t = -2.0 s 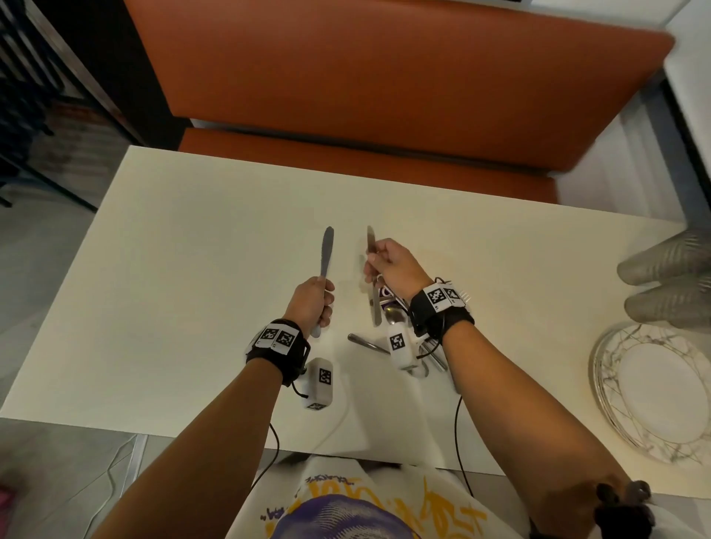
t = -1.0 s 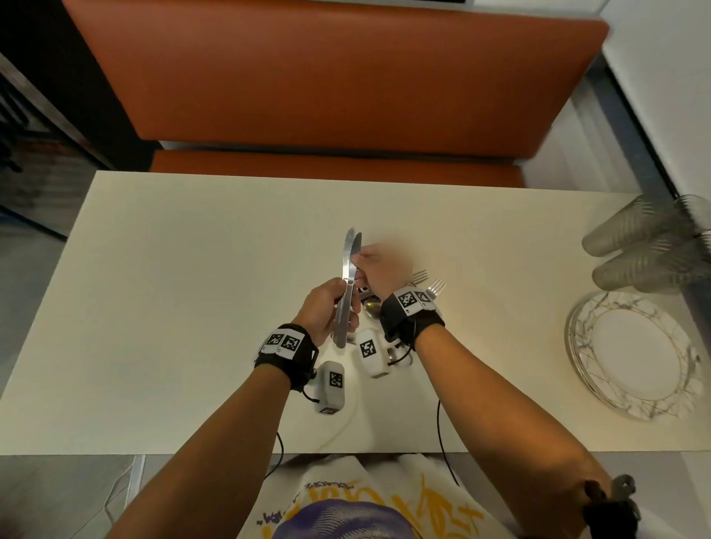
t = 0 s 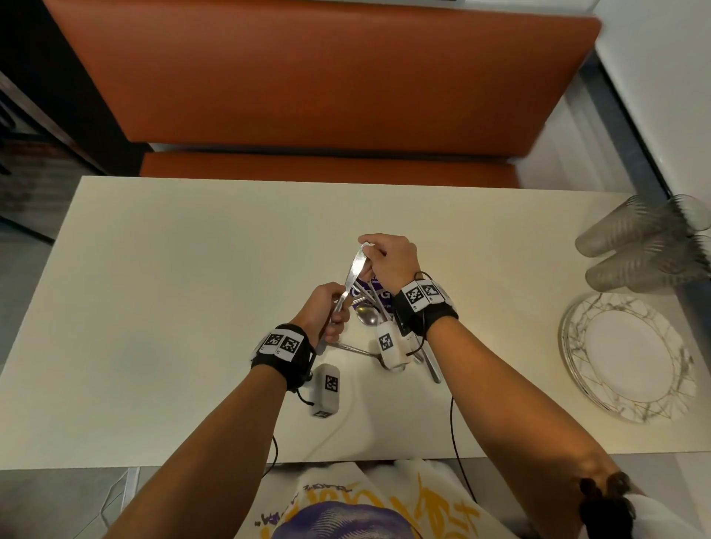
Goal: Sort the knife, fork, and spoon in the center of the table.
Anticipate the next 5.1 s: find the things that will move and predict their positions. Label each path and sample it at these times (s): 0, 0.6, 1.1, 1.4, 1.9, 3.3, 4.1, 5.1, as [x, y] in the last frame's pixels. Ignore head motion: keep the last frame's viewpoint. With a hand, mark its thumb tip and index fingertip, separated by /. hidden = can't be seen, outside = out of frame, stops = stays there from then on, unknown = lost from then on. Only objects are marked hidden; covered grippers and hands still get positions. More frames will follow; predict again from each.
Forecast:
steel table knives: [347, 287] [374, 255] [400, 248] [393, 258] [389, 261] [378, 262] stops
left hand: [343, 294]/[345, 307] [372, 267]/[366, 268] [381, 247]/[384, 250] [372, 258]/[374, 259] [366, 263]/[367, 262] [367, 300]/[365, 299] [324, 298]/[334, 295] [343, 304]/[351, 309]
right hand: [368, 247]/[357, 242] [411, 232]/[399, 232] [438, 243]/[429, 244] [419, 255]/[417, 251] [415, 266]/[412, 261] [398, 315]/[398, 310] [363, 309]/[367, 314] [381, 344]/[376, 338]

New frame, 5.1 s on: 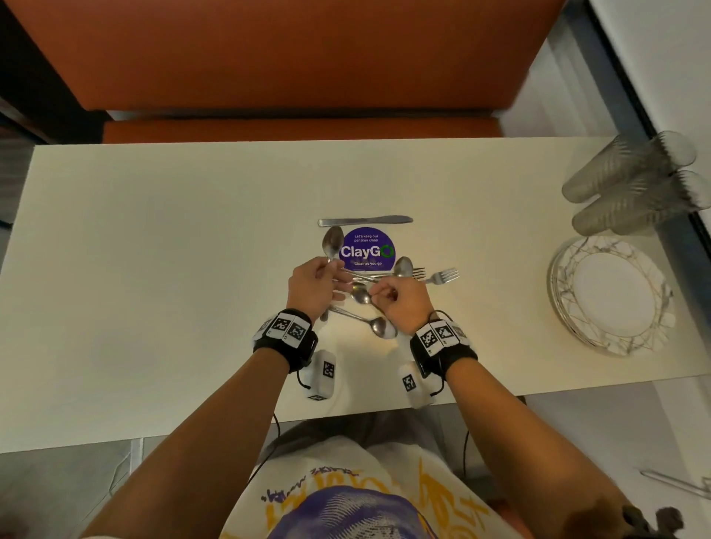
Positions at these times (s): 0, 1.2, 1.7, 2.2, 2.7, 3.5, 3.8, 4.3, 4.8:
steel spoon: [330, 261] [354, 264] [349, 261] [336, 269] [321, 259] [353, 266] [357, 268] [361, 258] [359, 250]
steel spoon: [363, 319] [364, 257] [355, 255] hidden hidden hidden hidden hidden hidden
steel spoon: [368, 300] [368, 300] [368, 300] [370, 300] [366, 279] [360, 258] hidden hidden hidden
steel spoon: [402, 272] [402, 272] [402, 272] [402, 272] [402, 272] [402, 272] [402, 272] [402, 272] [393, 292]
left hand: [333, 262]/[341, 267] [347, 273]/[356, 283] [340, 267]/[354, 273] [329, 275]/[343, 283] [314, 268]/[327, 275] [346, 269]/[360, 276] [351, 266]/[367, 275] [351, 264]/[366, 273] [347, 257]/[361, 268]
right hand: [374, 301]/[369, 295] [363, 264]/[372, 237] [365, 250]/[371, 242] [372, 306]/[378, 304] [372, 285]/[370, 290] [374, 252]/[380, 248] [374, 250]/[374, 245] [414, 249]/[408, 244] [388, 271]/[405, 262]

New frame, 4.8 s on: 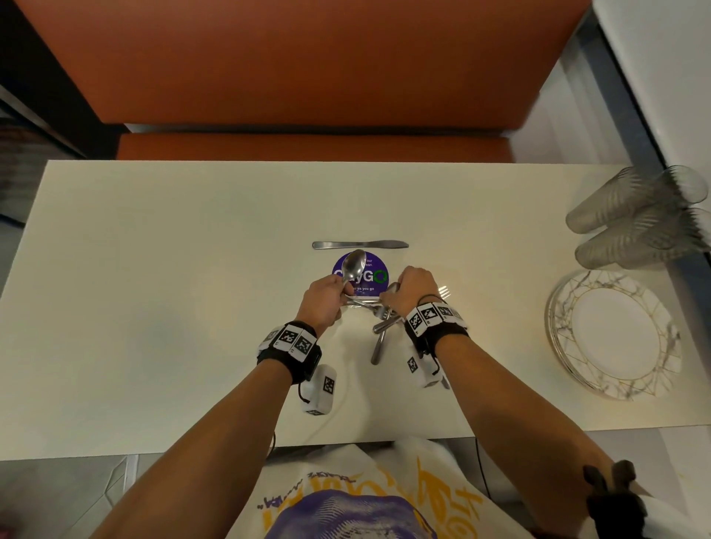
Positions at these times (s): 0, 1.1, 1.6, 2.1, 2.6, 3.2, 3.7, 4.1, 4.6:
steel spoon: [348, 278] [345, 273] [349, 291] [363, 270] [370, 260] stops
steel spoon: [386, 317] [350, 287] hidden hidden hidden hidden hidden hidden hidden
steel fork: [396, 319] [396, 319] [396, 319] [396, 319] [396, 319] [396, 319] [396, 319] [422, 309] [438, 320]
left hand: [337, 284]/[349, 295] [338, 281]/[350, 288] [349, 284]/[361, 297] [358, 275]/[362, 283] [339, 263]/[343, 258] [335, 266]/[340, 259] [352, 278]/[354, 269] [369, 313]/[377, 306] [368, 320]/[374, 305]
right hand: [379, 298]/[398, 289] [377, 268]/[372, 262] [371, 269]/[377, 261] [390, 248]/[389, 251] [410, 262]/[408, 264] [405, 262]/[405, 264] [422, 276]/[415, 274] [434, 320]/[421, 305] [439, 319]/[436, 303]

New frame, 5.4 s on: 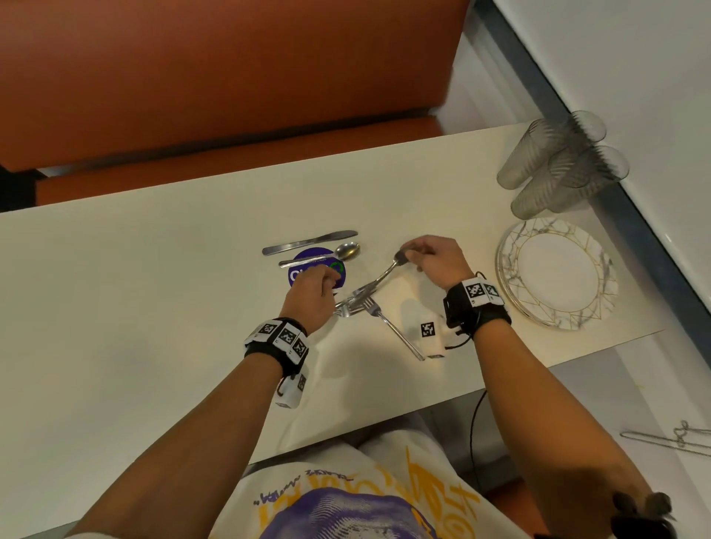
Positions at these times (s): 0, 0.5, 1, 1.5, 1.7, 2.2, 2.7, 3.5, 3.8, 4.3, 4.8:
steel fork: [378, 279] [326, 278] [302, 287] [315, 274] [330, 277] [334, 277] [332, 285] [323, 271] [331, 279] [334, 284] [333, 278]
steel fork: [350, 300] [350, 300] [345, 303] [337, 297] [340, 281] hidden hidden hidden hidden hidden hidden
steel fork: [394, 329] [394, 329] [394, 329] [394, 329] [394, 329] [394, 329] [379, 322] [345, 303] [328, 290] hidden hidden
left hand: [327, 281]/[337, 278] [319, 280]/[331, 284] [294, 296]/[304, 300] [308, 281]/[318, 282] [323, 283]/[333, 288] [327, 281]/[342, 284] [324, 293]/[337, 300] [317, 279]/[330, 285] [330, 278]/[343, 288] [333, 282]/[347, 292] [326, 283]/[340, 289]
right hand: [408, 254]/[402, 250] [348, 265]/[347, 261] [358, 306]/[366, 307] [360, 292]/[363, 285] [358, 266]/[359, 261] [356, 257]/[353, 254] [373, 292]/[363, 285] [360, 262]/[361, 258] [358, 246]/[363, 243] [353, 254]/[357, 246] [374, 274]/[383, 270]

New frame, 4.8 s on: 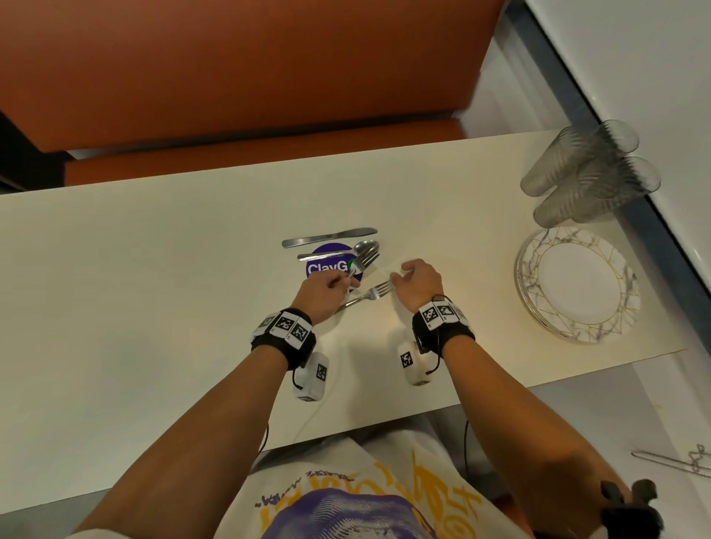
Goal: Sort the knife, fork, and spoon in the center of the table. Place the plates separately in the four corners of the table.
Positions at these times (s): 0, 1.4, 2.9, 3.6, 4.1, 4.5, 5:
steel fork: [359, 299] [362, 282] hidden hidden hidden hidden hidden
left hand: [345, 278]/[357, 286] [354, 279]/[369, 288] [338, 276]/[342, 270] [344, 271]/[344, 261] [446, 259]/[453, 258] [544, 253]/[539, 246] [539, 266]/[509, 253]
right hand: [392, 272]/[401, 269] [385, 250]/[385, 249] [380, 266]/[378, 268] [391, 267]/[390, 263] [506, 273]/[497, 266] [627, 275]/[615, 267] [609, 283]/[624, 269]

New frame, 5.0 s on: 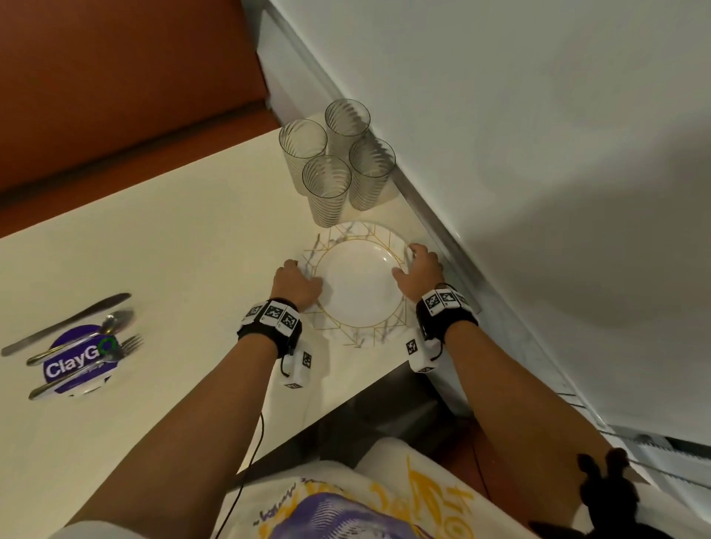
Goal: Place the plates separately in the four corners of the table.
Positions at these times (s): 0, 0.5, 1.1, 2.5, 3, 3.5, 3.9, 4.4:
marble-patterned plate: [358, 282] [327, 299] [132, 314] [191, 229] [184, 230] [167, 230] stops
marble-patterned plate: hidden hidden hidden outside outside [41, 321] [70, 354] [202, 356]
left hand: [319, 277]/[295, 269] [285, 294]/[265, 280] [12, 322]/[55, 320] outside outside outside outside outside
right hand: [394, 272]/[410, 250] [364, 281]/[385, 266] [174, 281]/[198, 269] [231, 218]/[248, 216] [222, 236]/[240, 221] [167, 232]/[175, 210] [110, 315]/[137, 274] [247, 341]/[266, 317]

